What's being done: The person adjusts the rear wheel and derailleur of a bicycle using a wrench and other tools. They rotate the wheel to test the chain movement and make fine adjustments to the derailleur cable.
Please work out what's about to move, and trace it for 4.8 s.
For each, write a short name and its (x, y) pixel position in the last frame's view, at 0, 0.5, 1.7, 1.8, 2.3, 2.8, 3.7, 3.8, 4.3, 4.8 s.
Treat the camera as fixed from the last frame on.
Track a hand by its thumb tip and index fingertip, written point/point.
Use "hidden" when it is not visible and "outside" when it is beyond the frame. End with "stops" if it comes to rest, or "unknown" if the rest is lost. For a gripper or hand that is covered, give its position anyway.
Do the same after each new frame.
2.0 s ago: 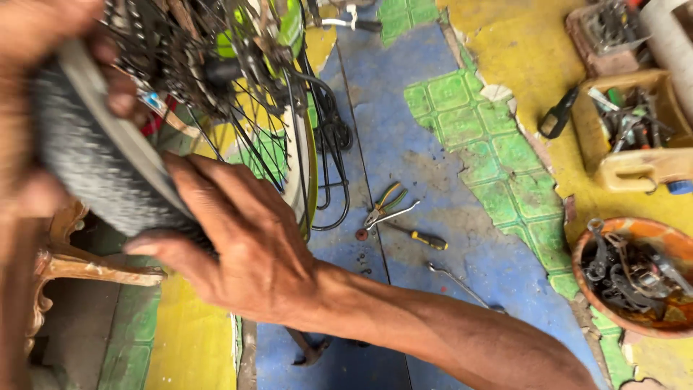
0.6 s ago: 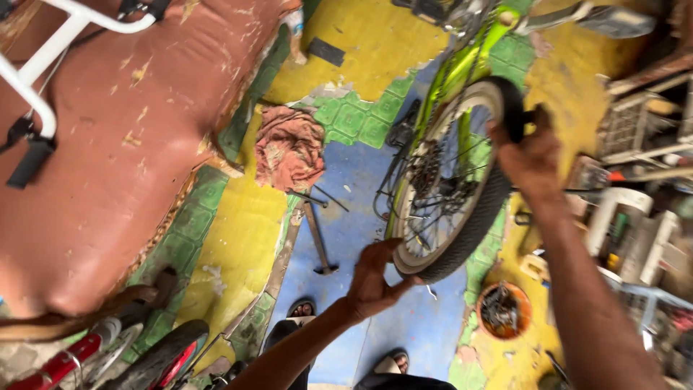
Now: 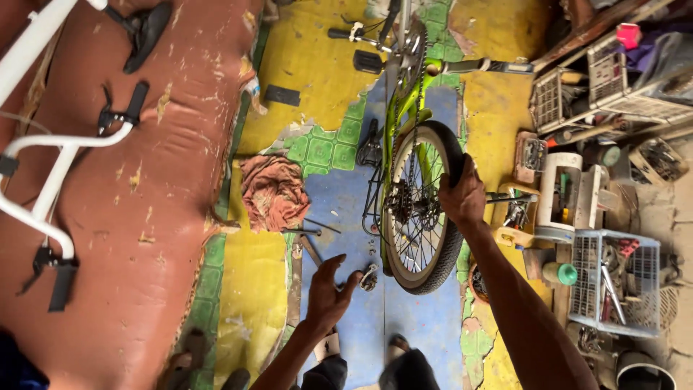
bicycle rear wheel with black tire: (422, 208) (424, 202) (435, 147) (438, 149) (435, 182) (423, 202) (430, 213) stops
bicycle crank with pedals: (396, 60) (396, 60) (396, 60) (396, 60) (396, 60) (396, 60) (418, 83) (419, 85) (415, 84) (411, 75)
left hand: (359, 275)/(343, 257) (342, 221)/(330, 205) (376, 166)/(394, 165) (376, 167)/(391, 168) (383, 161)/(389, 166) (381, 118)/(391, 95) (375, 97)/(385, 73) (373, 94)/(383, 81) (372, 132)/(369, 123) (387, 129)/(383, 124)
right hand: (451, 174)/(467, 154) (444, 181)/(468, 159) (433, 180)/(461, 171) (432, 178)/(461, 173) (436, 184)/(458, 183) (449, 218)/(467, 219) (381, 177)/(379, 190) (387, 168)/(387, 179) (389, 159)/(392, 180) (392, 160)/(392, 178)

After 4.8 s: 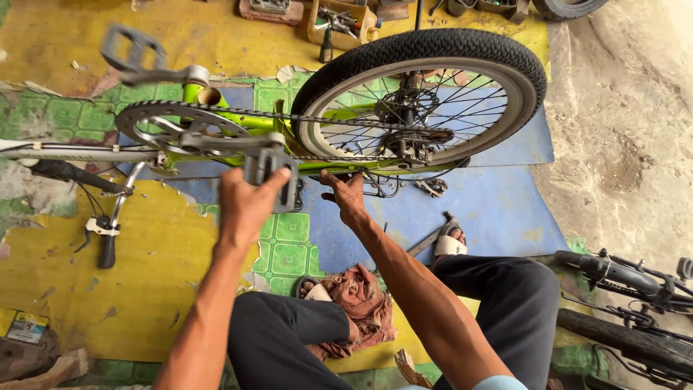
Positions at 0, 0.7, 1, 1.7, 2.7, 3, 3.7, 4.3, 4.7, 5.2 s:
bicycle rear wheel with black tire: (418, 103) (418, 103) (418, 103) (418, 103) (412, 105) (407, 104) (406, 103) (403, 103) (405, 103) (380, 108)
bicycle crank with pedals: (193, 136) (186, 131) (185, 132) (186, 134) (193, 129) (193, 131) (191, 136) (184, 136) (179, 139) (207, 158)
left hand: (283, 174)/(273, 181) (177, 135)/(159, 126) (175, 139)/(157, 127) (173, 133)/(154, 121) (234, 146)/(206, 140) (253, 151)/(221, 140) (285, 175)/(258, 163) (285, 187)/(259, 177) (261, 198)/(237, 190) (237, 205)/(211, 206)
right hand: (318, 166)/(336, 166) (314, 166)/(337, 159) (315, 166)/(336, 163) (372, 73)/(380, 21) (465, 73)/(487, 16) (508, 83)/(518, 60) (526, 101)/(531, 84) (489, 72)/(498, 43) (554, 103)/(576, 81) (516, 117)/(522, 99)

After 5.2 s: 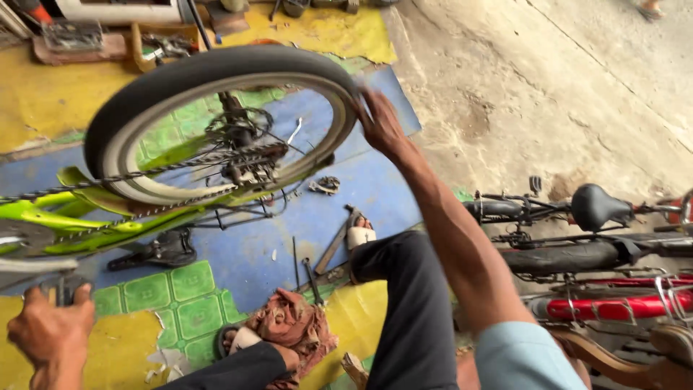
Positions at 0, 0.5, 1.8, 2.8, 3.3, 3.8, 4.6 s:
bicycle rear wheel with black tire: (225, 128) (239, 118) stops
bicycle crank with pedals: (13, 251) outside outside stops
black derailleur cable: hidden hidden (308, 157) (300, 151) (296, 149) (294, 157) (299, 192)
left hand: (89, 289)/(51, 305) (59, 292)/(21, 297) (158, 269)/(114, 252) (217, 160)/(208, 152) (213, 157)/(221, 155) (166, 151)/(180, 152) (200, 174)/(197, 168)
right hand: (354, 104)/(353, 86) (238, 82)/(224, 36) (310, 160)/(311, 141) (246, 200)/(227, 168) (300, 151)/(298, 144) (295, 156)/(287, 148) (312, 169)/(308, 170)

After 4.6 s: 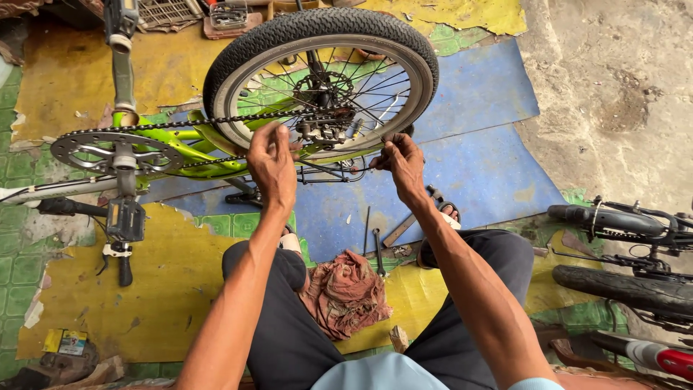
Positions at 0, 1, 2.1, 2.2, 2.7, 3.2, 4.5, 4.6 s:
black derailleur cable: (374, 163) (378, 159) (376, 161) (375, 161) (374, 160) (375, 160) (370, 148) (370, 147)
left hand: (283, 131)/(284, 126) (365, 139)/(371, 146) (363, 133)/(359, 131) (358, 140)/(353, 136) (359, 146)/(362, 143) (364, 135)/(364, 137) (367, 148)/(364, 149) (367, 147)/(366, 150)
right hand: (389, 141)/(386, 142) (389, 162)/(388, 150) (387, 154)/(381, 150) (387, 153)/(381, 149) (389, 154)/(383, 151) (388, 155)/(381, 152) (374, 144)/(371, 141) (374, 146)/(372, 138)

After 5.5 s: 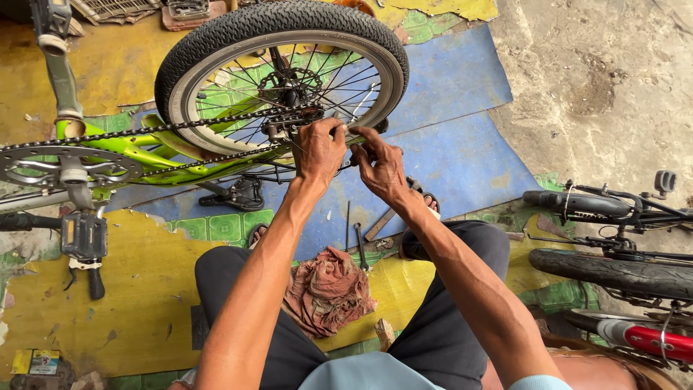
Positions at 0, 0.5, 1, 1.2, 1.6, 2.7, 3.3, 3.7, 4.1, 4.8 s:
left hand: (341, 127)/(341, 127) (332, 150)/(329, 139) (342, 141)/(343, 141) (339, 140)/(342, 141) (347, 118)/(345, 117) (346, 147)/(336, 135) (343, 137)/(345, 140) (345, 129)/(347, 132) (349, 114)/(347, 116) (331, 127)/(333, 119)
right hand: (356, 146)/(353, 127) (352, 140)/(350, 135) (353, 138)/(349, 136) (355, 140)/(358, 127) (354, 140)/(355, 136) (353, 135)/(351, 138) (353, 146)/(361, 127) (354, 142)/(357, 141) (352, 145)/(354, 141) (358, 134)/(359, 133)

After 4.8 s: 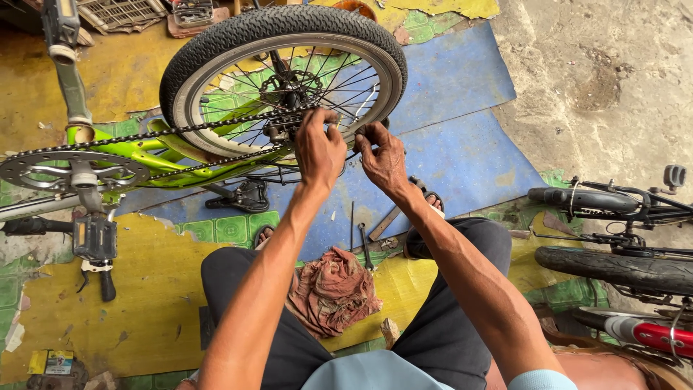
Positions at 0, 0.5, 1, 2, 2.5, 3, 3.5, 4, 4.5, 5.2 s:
left hand: (332, 128)/(334, 120) (348, 142)/(348, 140) (353, 139)/(355, 141) (360, 132)/(359, 129) (350, 148)/(349, 143) (352, 146)/(353, 126) (351, 146)/(349, 145) (361, 145)/(357, 144) (353, 150)/(350, 137) (364, 150)/(361, 144)

